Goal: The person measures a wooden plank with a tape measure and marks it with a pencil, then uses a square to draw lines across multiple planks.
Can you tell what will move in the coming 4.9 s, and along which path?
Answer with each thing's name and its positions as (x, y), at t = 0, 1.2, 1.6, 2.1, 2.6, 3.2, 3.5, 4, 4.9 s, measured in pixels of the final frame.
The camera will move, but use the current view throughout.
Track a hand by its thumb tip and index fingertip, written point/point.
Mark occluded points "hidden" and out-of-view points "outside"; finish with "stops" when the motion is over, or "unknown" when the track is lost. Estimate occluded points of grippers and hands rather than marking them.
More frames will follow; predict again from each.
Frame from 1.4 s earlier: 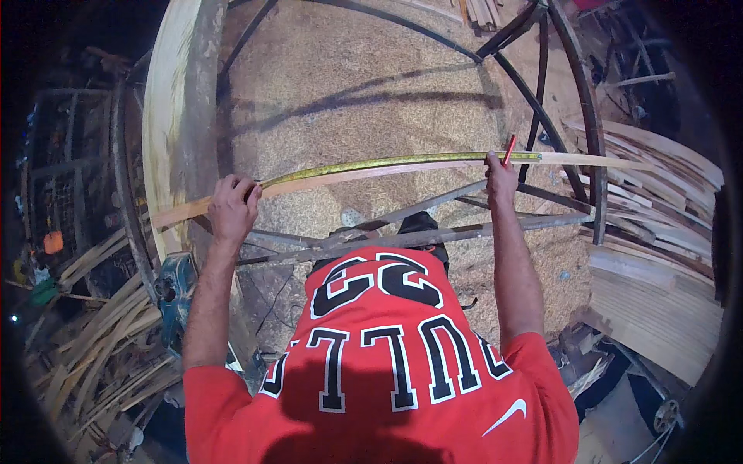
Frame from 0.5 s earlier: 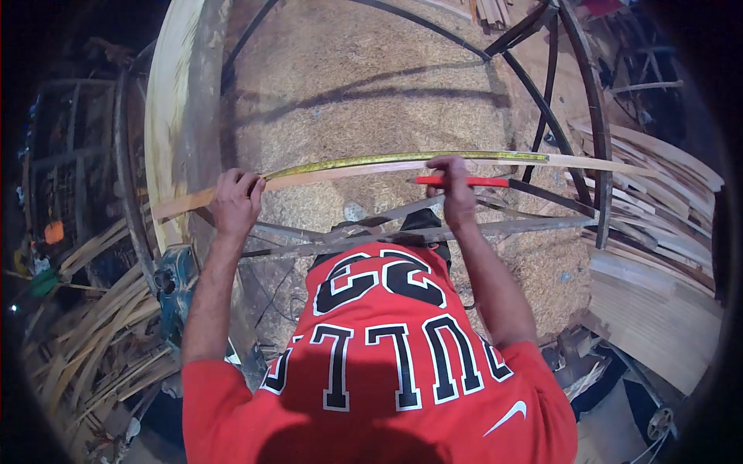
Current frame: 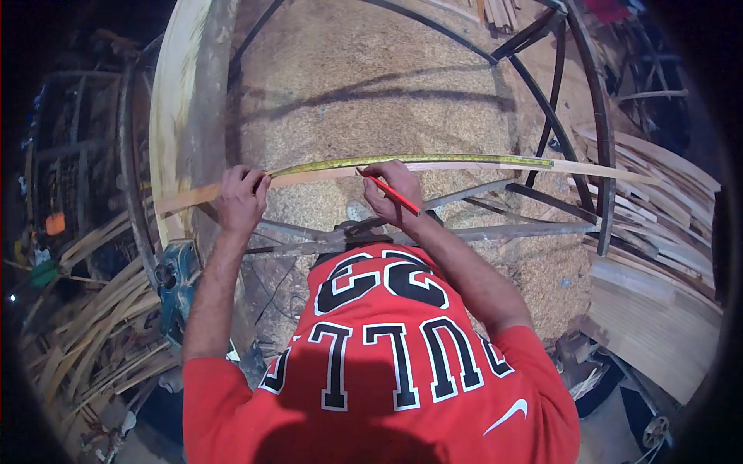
yellow tape measure: (371, 160) (371, 160) (369, 150) (334, 153) (305, 162) (333, 153) (327, 158) (306, 161) (314, 160)
red carpenter pencil: (391, 191) (388, 191) (390, 185) (386, 183) (387, 183) (387, 182) (388, 182) (415, 186) (391, 178)
right hand: (368, 181)/(370, 170) (364, 179)/(365, 174) (364, 175)/(367, 168) (363, 172)/(366, 164) (362, 173)/(364, 167) (362, 172)/(366, 165) (363, 171)/(365, 163) (387, 180)/(385, 184) (365, 171)/(368, 161)

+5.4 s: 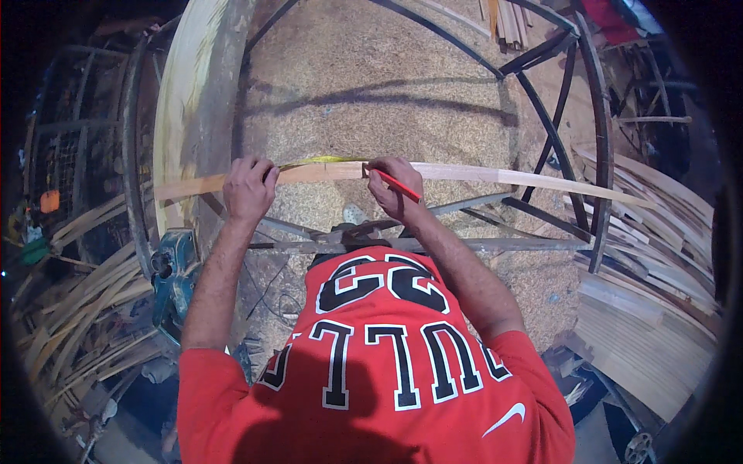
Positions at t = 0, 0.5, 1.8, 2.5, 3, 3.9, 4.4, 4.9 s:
yellow tape measure: (325, 159) (301, 162) (401, 168) (401, 169) (400, 158) (392, 163) (393, 162) (395, 157)
red carpenter pencil: (396, 184) (453, 175) (479, 169) (482, 179) (474, 163) (425, 153) (425, 154) (474, 175)
left hand: (274, 169)/(269, 167) (267, 164)/(264, 161) (285, 183)/(279, 178) (286, 172)/(282, 169) stops
right hand: (371, 176)/(374, 169) (438, 180)/(430, 174) (459, 157)/(453, 162) (460, 172)/(454, 184) (454, 165)/(451, 176) (432, 166)/(432, 159) (428, 165)/(430, 159) (449, 159)/(438, 151)

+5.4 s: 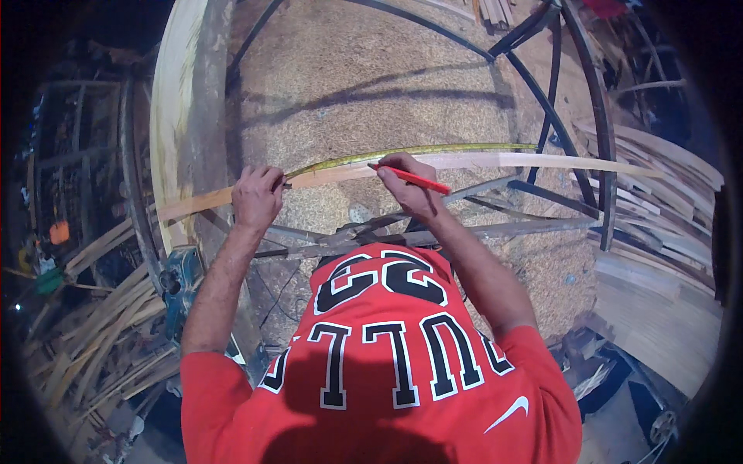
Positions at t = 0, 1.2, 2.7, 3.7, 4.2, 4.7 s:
yellow tape measure: (383, 152) (383, 152) (383, 152) (384, 148) (384, 204) (379, 191)
red carpenter pencil: (411, 177) (396, 180) (394, 180) (416, 128) (425, 180) (414, 173)
left hand: (281, 180)/(278, 178) (281, 180)/(278, 177) (282, 181)/(279, 178) (278, 177)/(273, 173) (308, 210)/(303, 206) (297, 206)/(292, 203)
right hand: (383, 168)/(385, 162) (371, 173)/(373, 167) (371, 170)/(374, 165) (426, 140)/(427, 136) (410, 195)/(408, 184) (384, 167)/(384, 160)

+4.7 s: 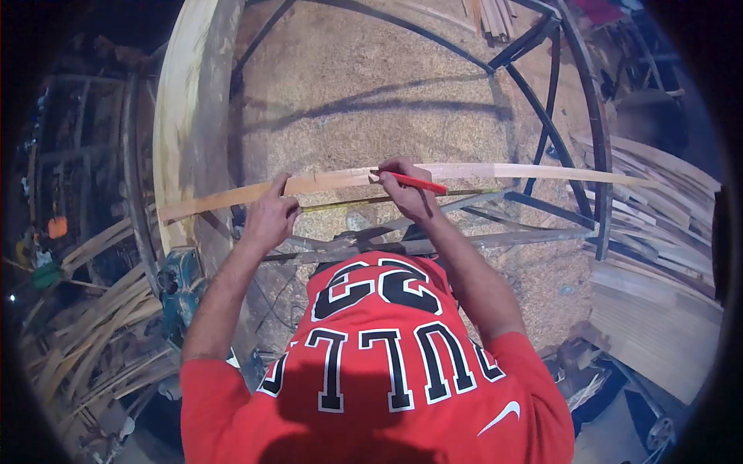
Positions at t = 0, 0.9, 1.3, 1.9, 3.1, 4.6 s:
yellow tape measure: (377, 200) (375, 202) (375, 203) (375, 202) (369, 202) (393, 197)
red carpenter pencil: (412, 182) (401, 187) (400, 187) (400, 187) (392, 187) (361, 187)
right hand: (383, 175)/(383, 168) (373, 178)/(372, 172) (374, 175)/(375, 169) (374, 176)/(374, 170) (363, 178)/(364, 171) (331, 193)/(332, 191)

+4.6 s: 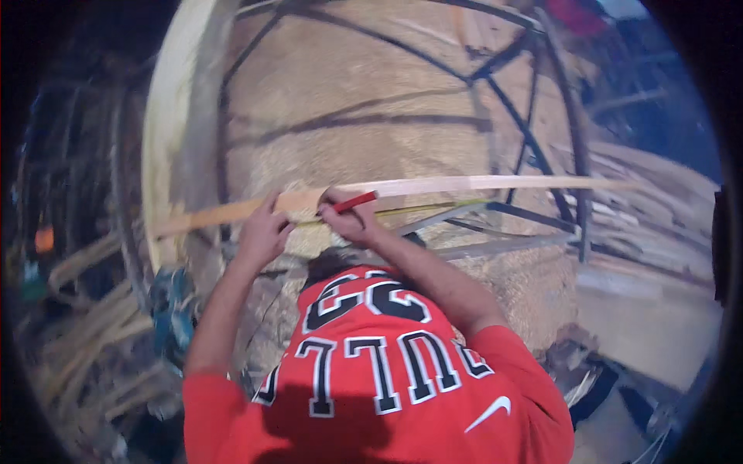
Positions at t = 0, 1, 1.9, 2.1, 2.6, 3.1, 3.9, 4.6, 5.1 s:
long thin wooden plank: (395, 187) (447, 182) (435, 170) (421, 157) (423, 79) (315, 71) (196, 312) (294, 408) (324, 412)
yellow tape measure: (381, 212) (430, 198) (396, 307) (401, 289) (407, 295) hidden hidden hidden hidden
red carpenter pencil: (351, 203) (397, 206) (468, 148) (490, 145) (518, 102) (443, 50) (230, 212) (308, 351) (322, 366)
left hand: (289, 226)/(285, 221) (369, 262)/(366, 251) (394, 290)/(397, 289) (402, 287)/(405, 287) (399, 296)/(398, 289) (357, 330)/(354, 326) (476, 323)/(475, 317) (495, 332)/(493, 326) (508, 327)/(506, 321)
right hand: (322, 209)/(322, 207) (381, 221)/(381, 232) (474, 162)/(475, 163) (487, 160)/(490, 164) (513, 115)/(518, 129) (466, 98)/(443, 86) (293, 250)/(289, 229) (327, 357)/(328, 326) (333, 369)/(340, 351)

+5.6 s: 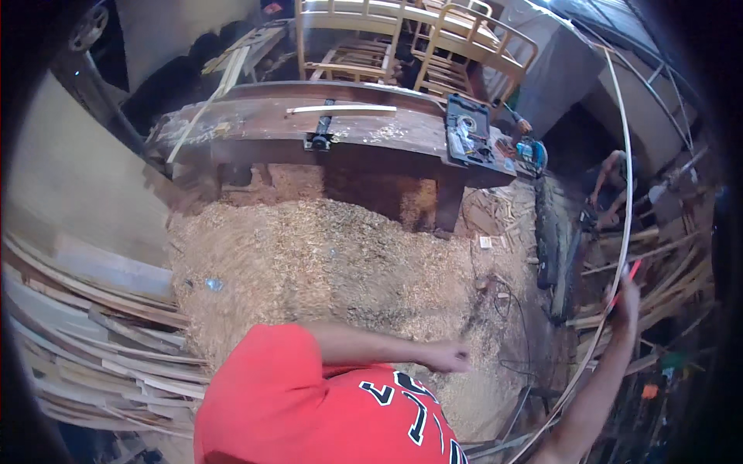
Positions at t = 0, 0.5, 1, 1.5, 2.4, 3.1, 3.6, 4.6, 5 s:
long thin wooden plank: (604, 319) (675, 286) (709, 287) (679, 282) (361, 160) (290, 169) (269, 147) (299, 158) (299, 158)
yellow tape measure: hidden (523, 427) (582, 382) (646, 302) hidden hidden hidden (298, 310) (404, 304)
red carpenter pencil: (628, 278) hidden hidden hidden (447, 368) (370, 250) (345, 205) (444, 395) (457, 388)
left hand: (470, 369)/(463, 366) (524, 447)/(518, 428) (586, 413)/(595, 406) (651, 319)/(652, 316) (356, 146)/(356, 149) (298, 296)/(302, 307) (273, 401)/(277, 401) (309, 303)/(307, 309) (407, 312)/(402, 313)
right hand: (626, 262)/(616, 279) (698, 135)/(690, 143) unknown

